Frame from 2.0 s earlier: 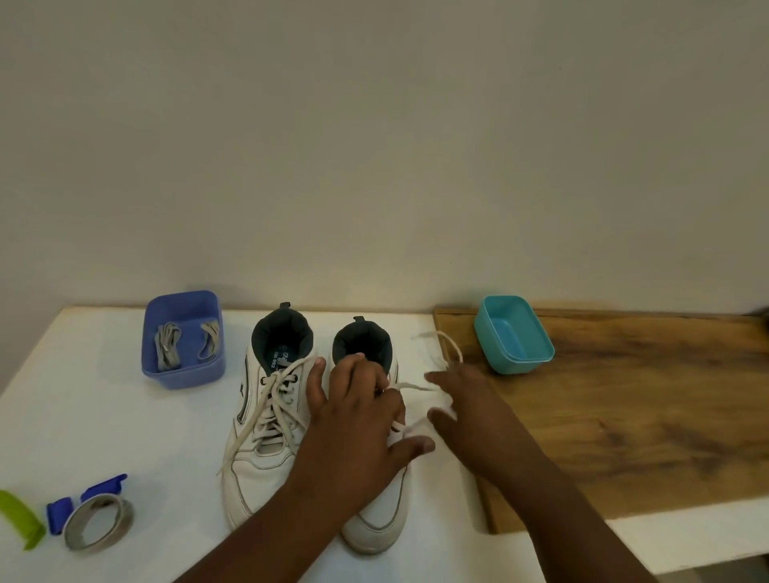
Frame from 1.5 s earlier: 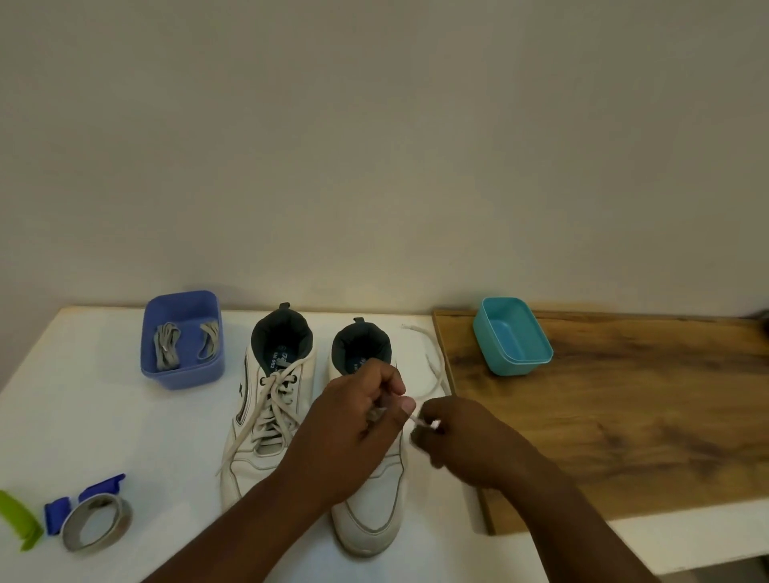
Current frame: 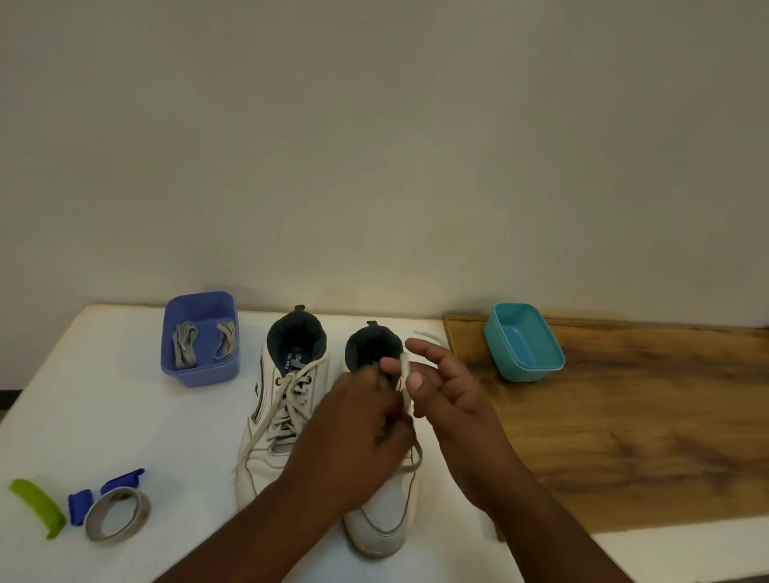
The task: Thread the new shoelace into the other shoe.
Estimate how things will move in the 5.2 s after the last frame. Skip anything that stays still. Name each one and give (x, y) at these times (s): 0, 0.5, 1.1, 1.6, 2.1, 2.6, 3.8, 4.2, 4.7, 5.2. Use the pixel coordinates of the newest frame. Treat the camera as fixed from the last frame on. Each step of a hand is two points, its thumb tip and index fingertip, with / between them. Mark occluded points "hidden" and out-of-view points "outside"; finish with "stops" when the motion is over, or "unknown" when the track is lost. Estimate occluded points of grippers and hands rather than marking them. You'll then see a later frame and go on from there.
white shoelace: (407, 403) (405, 407) (373, 415) (371, 422) (371, 421) (372, 422) (370, 412) (368, 403) (375, 410) (378, 410)
left hand: (411, 417)/(406, 427) (442, 459)/(414, 463) (352, 374)/(356, 388) (361, 392)/(359, 381) (353, 390)/(356, 388) (356, 391)/(358, 387) (344, 365)/(347, 360) (272, 309)/(275, 312) (357, 380)/(343, 399) (350, 382)/(346, 396)
right hand: (408, 376)/(407, 346) (427, 365)/(416, 363) (368, 379)/(364, 381) (378, 389)/(374, 392) (376, 391)/(365, 390) (377, 390)/(367, 389) (358, 425)/(376, 375) (370, 412)/(379, 375) (400, 404)/(409, 367) (410, 397)/(414, 408)

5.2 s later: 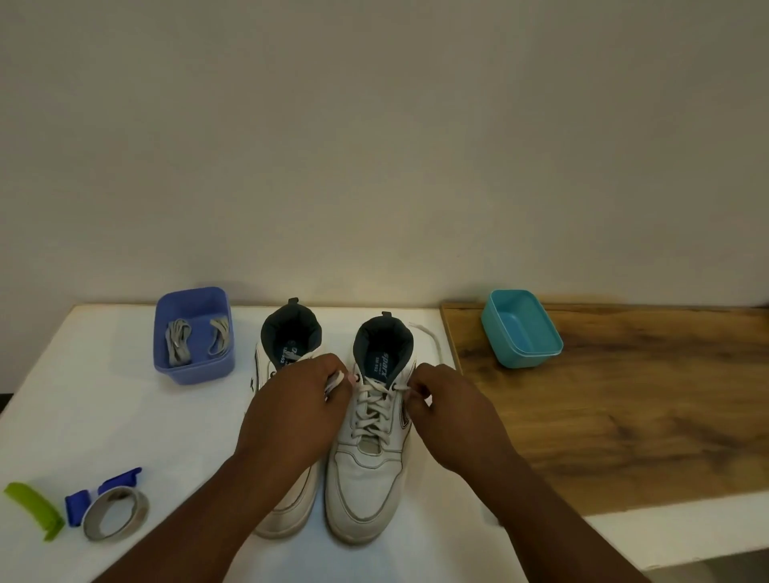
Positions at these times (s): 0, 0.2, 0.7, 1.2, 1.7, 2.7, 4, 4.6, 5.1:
left hand: (347, 375)/(343, 389) (343, 366)/(338, 375) (405, 473)/(406, 474) (463, 517)/(464, 497) (377, 387)/(379, 384) (365, 374)/(371, 379) (367, 367)/(368, 374) stops
right hand: (407, 388)/(413, 399) (419, 376)/(425, 391) (431, 324)/(428, 295) (375, 407)/(391, 439) (384, 382)/(394, 395) (372, 389)/(371, 379) (392, 366)/(394, 379) (399, 379)/(417, 350) (409, 375)/(415, 387)

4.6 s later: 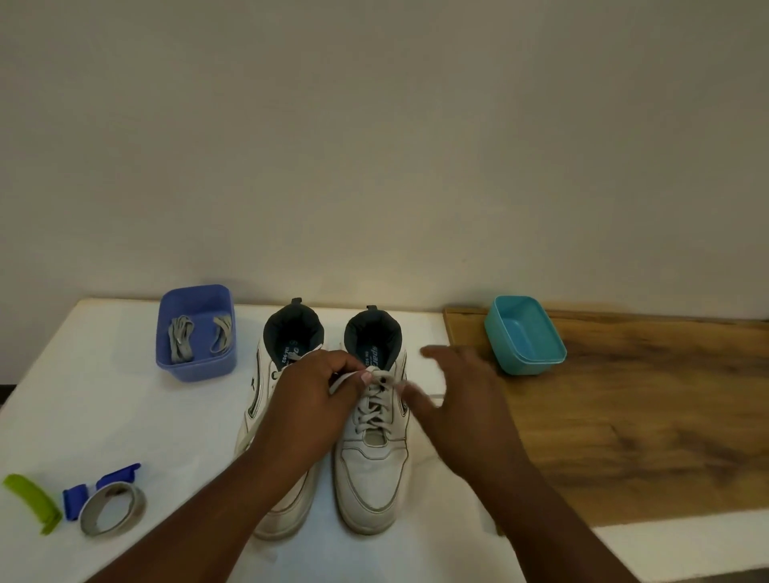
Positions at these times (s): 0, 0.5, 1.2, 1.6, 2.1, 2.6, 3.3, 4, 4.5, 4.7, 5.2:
left hand: (366, 369)/(371, 373) (364, 366)/(368, 371) (334, 346)/(355, 337) (352, 361)/(362, 341) (362, 363)/(370, 348) (370, 366)/(379, 368) (365, 364)/(375, 368) (366, 369)/(356, 350) (343, 352)/(351, 349) (356, 356)/(367, 345) (382, 387)/(385, 358)
right hand: (401, 383)/(419, 354) (411, 379)/(416, 391) (448, 344)/(432, 346) (424, 370)/(437, 328) (408, 367)/(404, 315) (376, 383)/(385, 328) (379, 378)/(373, 371) (404, 371)/(385, 372) (424, 360)/(406, 360) (408, 368)/(390, 370) (390, 387)/(369, 383)

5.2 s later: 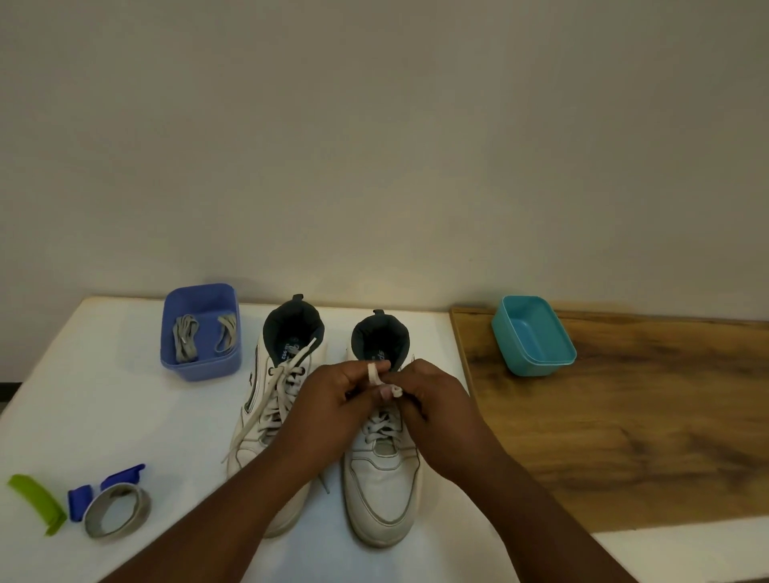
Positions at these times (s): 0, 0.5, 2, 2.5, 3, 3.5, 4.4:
left hand: (387, 388)/(390, 359) (385, 378)/(390, 380) (353, 360)/(350, 369) (359, 365)/(364, 368) (333, 376)/(343, 379) (336, 376)/(347, 373) (370, 373)/(386, 348)
right hand: (395, 388)/(373, 384) (393, 384)/(380, 384) (416, 373)/(412, 391) (402, 400)/(439, 449) (417, 405)/(444, 444) (421, 402)/(449, 442) (401, 396)/(397, 383)

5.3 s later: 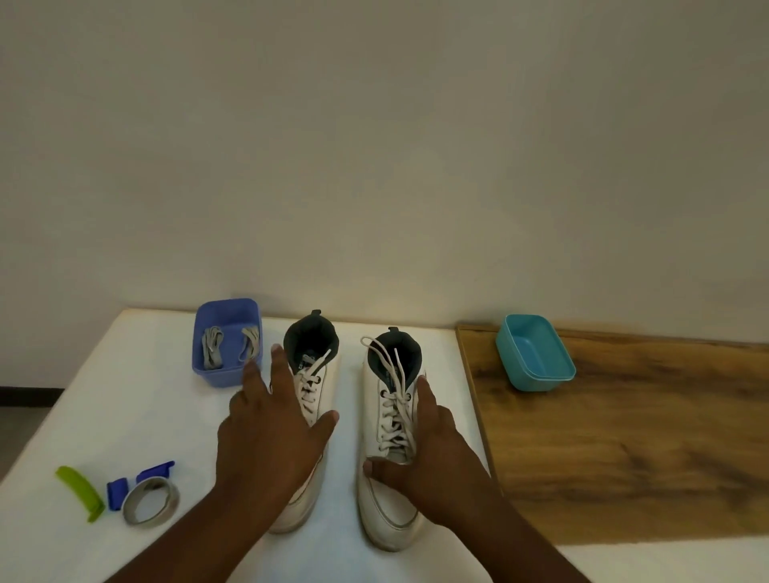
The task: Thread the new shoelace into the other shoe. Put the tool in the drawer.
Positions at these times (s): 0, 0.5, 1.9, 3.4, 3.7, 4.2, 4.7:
white sneaker: (393, 442) (384, 428) stops
white sneaker: (304, 423) (326, 425) (320, 424) stops
left hand: (337, 410)/(275, 347) (349, 420)/(300, 358) (282, 415)/(169, 170) unknown
right hand: (363, 467)/(421, 373) (361, 443)/(410, 372) (255, 440)/(403, 229) unknown

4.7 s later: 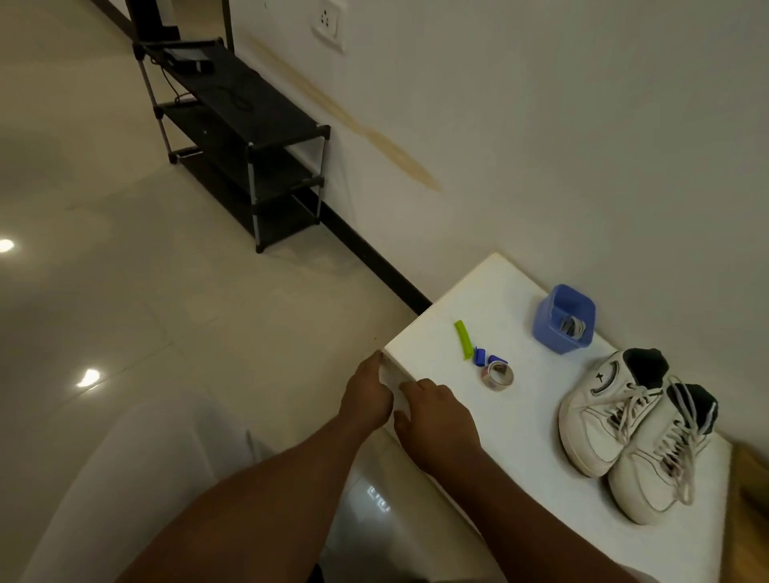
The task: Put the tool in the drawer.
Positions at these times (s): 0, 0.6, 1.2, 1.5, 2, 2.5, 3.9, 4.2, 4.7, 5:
green plastic tool: (464, 339) (464, 339) (464, 339) (464, 339) (464, 339) (467, 343) (443, 481) (453, 477) stops
roll of tape: (497, 375) (497, 375) (497, 375) (497, 375) (497, 375) (497, 375) (463, 493) (482, 492) (482, 492) hidden
short blue plastic clip: (479, 357) (479, 357) (479, 357) (479, 357) (479, 357) (479, 357) (479, 357) (479, 357) (480, 378) hidden
pointed blue plastic clip: (497, 361) (497, 361) (497, 361) (497, 361) (497, 361) (497, 361) (497, 361) (497, 361) (486, 388) hidden
white drawer: (442, 505) (484, 481) (484, 478) (491, 486) (482, 508) stops
left hand: (377, 391)/(375, 353) (384, 376)/(384, 358) (380, 356)/(390, 355) (391, 356)/(379, 368) (457, 343)/(451, 331) (455, 351)/(470, 323) (427, 450)/(417, 454) (485, 423)/(464, 420) (484, 390)/(478, 375) (450, 497)/(436, 463)
right hand: (396, 408)/(401, 387) (397, 431)/(396, 403) (401, 419)/(401, 396) (408, 423)/(417, 407) (411, 482)/(414, 456) (492, 395)/(504, 370) (470, 506)/(465, 489) (515, 417)/(506, 410) (498, 400)/(489, 399) (473, 501)/(467, 495)

